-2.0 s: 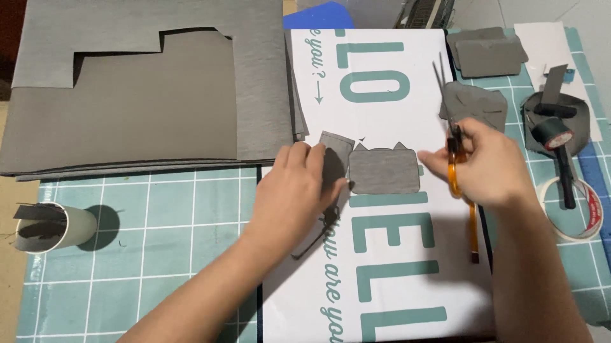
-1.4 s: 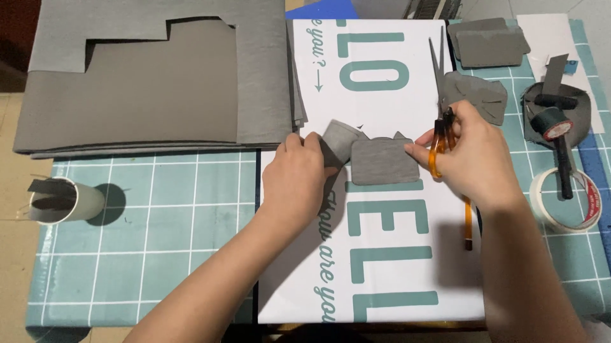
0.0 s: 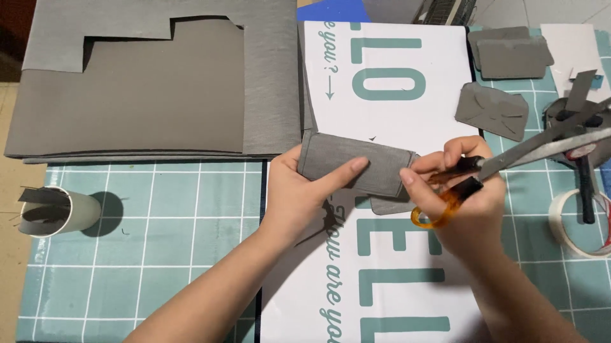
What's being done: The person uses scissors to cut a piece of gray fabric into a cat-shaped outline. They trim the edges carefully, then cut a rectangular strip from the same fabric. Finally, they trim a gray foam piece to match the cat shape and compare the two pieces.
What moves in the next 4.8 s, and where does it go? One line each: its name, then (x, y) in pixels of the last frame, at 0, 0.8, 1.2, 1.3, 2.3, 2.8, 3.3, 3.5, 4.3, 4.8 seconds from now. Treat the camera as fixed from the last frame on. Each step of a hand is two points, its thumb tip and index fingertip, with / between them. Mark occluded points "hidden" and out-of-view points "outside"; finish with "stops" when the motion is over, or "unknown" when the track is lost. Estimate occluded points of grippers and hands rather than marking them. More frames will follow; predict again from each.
orange-handled scissors: (489, 169) (562, 176) (506, 180) (484, 163) (485, 126) (491, 157) (437, 168) (420, 178) (374, 212) (380, 212)
rectangular gray fabric piece: (356, 165) (438, 160) (365, 164) (322, 141) (314, 142) (354, 167) (331, 166) (313, 160) (305, 166) (309, 160)
left hand: (360, 160)/(343, 169) (325, 151)/(340, 135) (379, 185)/(391, 187) (347, 159)/(353, 185) (347, 161)/(346, 177) (385, 194)/(388, 184) (364, 174)/(356, 197) (345, 158)/(334, 180) (343, 163)/(331, 172) (345, 161)/(330, 174)
right hand: (407, 178)/(443, 166) (478, 158)/(523, 158) (428, 177)/(460, 175) (422, 169)/(449, 170) (448, 162)/(459, 135) (416, 190)/(442, 162) (415, 204)/(406, 187) (382, 212)/(386, 202) (356, 253)/(355, 233) (360, 249)/(358, 228)

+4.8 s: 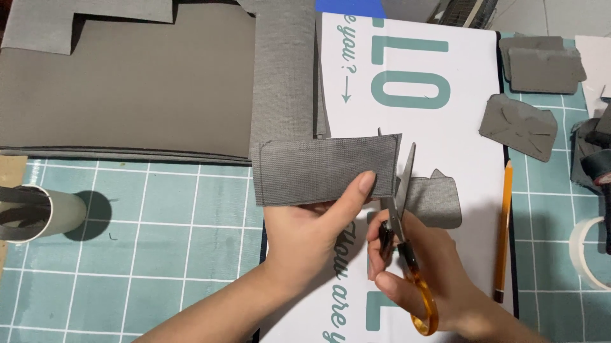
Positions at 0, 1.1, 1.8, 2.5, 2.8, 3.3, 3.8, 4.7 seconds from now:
orange-handled scissors: (398, 231) (398, 233) (396, 227) (398, 227) (403, 231) (409, 230) (412, 232) (414, 228)
rectangular gray fabric piece: (326, 171) (326, 180) (323, 177) (323, 176) (328, 180) (337, 190) (342, 191) (338, 180)
left hand: (366, 175)/(348, 189) (367, 177)/(358, 170) (364, 175)/(358, 185) (365, 174)/(363, 184) (371, 180)/(368, 196) (379, 191)/(367, 215) (379, 188)/(370, 217) (383, 184)/(370, 224)
right hand: (375, 273)/(371, 245) (376, 266)/(376, 252) (376, 255)/(377, 255) (376, 250)/(381, 264) (378, 255)/(384, 261) (383, 252)/(386, 260) (385, 257)/(386, 259) (388, 254)/(388, 258)

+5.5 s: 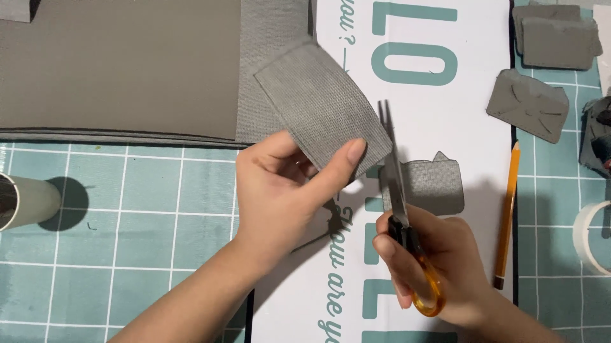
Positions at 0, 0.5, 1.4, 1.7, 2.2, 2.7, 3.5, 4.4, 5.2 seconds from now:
orange-handled scissors: (398, 212) (455, 191) (418, 217) (419, 216) (410, 213) (464, 175) (522, 158) hidden outside
rectangular gray fabric piece: (325, 112) (347, 142) (343, 171) (346, 177) (332, 143) (329, 129) (399, 181) (383, 172) (381, 168)
left hand: (358, 149)/(319, 185) (387, 179)/(365, 190) (400, 186)/(380, 230) (407, 184)/(381, 237) (379, 169)/(360, 178) (373, 165)/(359, 163) (419, 245)/(425, 185) (399, 187)/(403, 181) (391, 174)/(392, 182)
right hand: (378, 238)/(386, 254) (410, 217)/(413, 213) (384, 256)/(386, 244) (385, 249)/(386, 244) (382, 243)/(387, 246) (419, 190)/(420, 209) (427, 182)/(461, 172) unknown

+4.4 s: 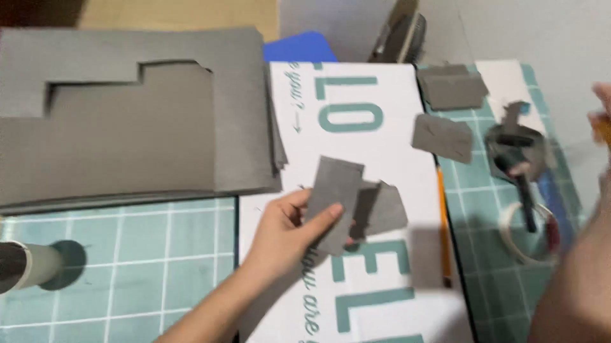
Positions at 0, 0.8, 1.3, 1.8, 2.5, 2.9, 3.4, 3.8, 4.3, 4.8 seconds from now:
orange-handled scissors: hidden (579, 88) (587, 85) (567, 135) (361, 206) (351, 221) (357, 223) (359, 224) (355, 221) (350, 228)
rectangular gray fabric piece: (333, 204) (330, 201) (330, 200) (327, 204) (311, 207) (311, 212) (320, 221) (319, 221) (310, 213) (286, 211)
left hand: (344, 213)/(351, 209) (336, 204)/(341, 210) (337, 204)/(341, 208) (339, 208)/(342, 197) (314, 189)/(322, 190) (319, 193)/(321, 189) (328, 200)/(330, 197) (326, 199)/(330, 194) (321, 195)/(323, 195) (304, 200)/(302, 205)

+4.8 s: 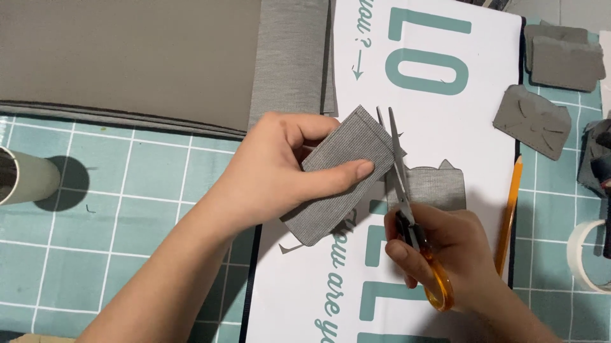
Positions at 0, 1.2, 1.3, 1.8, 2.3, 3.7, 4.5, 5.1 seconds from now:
orange-handled scissors: (406, 212) (398, 222) (398, 222) (400, 220) (402, 223) (548, 170) (407, 226) (408, 225)
rectangular gray fabric piece: (339, 176) (315, 194) (315, 193) (320, 199) (326, 207) (427, 145) (349, 111) (353, 114)
left hand: (368, 168)/(361, 174) (353, 165)/(296, 184) (354, 165)/(295, 183) (359, 174)/(290, 179) (364, 184)/(317, 200) (400, 181)/(408, 136) (356, 138)/(323, 177) (358, 141)/(329, 176)
right hand: (387, 245)/(391, 246) (376, 254)/(385, 260) (376, 252)/(387, 258) (376, 251)/(390, 262) (377, 252)/(392, 265) (487, 180)/(478, 207) (374, 266)/(384, 254) (376, 259)/(387, 258)

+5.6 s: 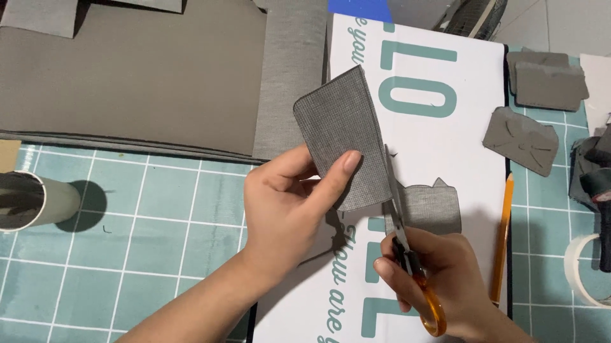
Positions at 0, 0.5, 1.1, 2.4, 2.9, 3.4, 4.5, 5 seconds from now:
orange-handled scissors: (401, 238) (400, 236) (402, 239) (412, 246) (409, 251) (417, 248) (421, 234) (452, 192)
rectangular gray fabric piece: (345, 140) (344, 138) (356, 155) (371, 167) (364, 190) (377, 206) (385, 225) (371, 182)
left hand: (351, 159)/(340, 185) (350, 158)/(346, 175) (363, 169)/(315, 202) (377, 182)/(353, 204) (371, 176)/(340, 205) (383, 188)/(355, 215) (395, 202)/(392, 210) (377, 176)/(386, 177)
right hand: (375, 262)/(390, 274) (375, 257)/(391, 275) (376, 259)/(389, 275) (381, 257)/(390, 266) (376, 265)/(395, 285) (396, 280)/(399, 284) (401, 264)/(392, 272) (418, 212)/(411, 213)

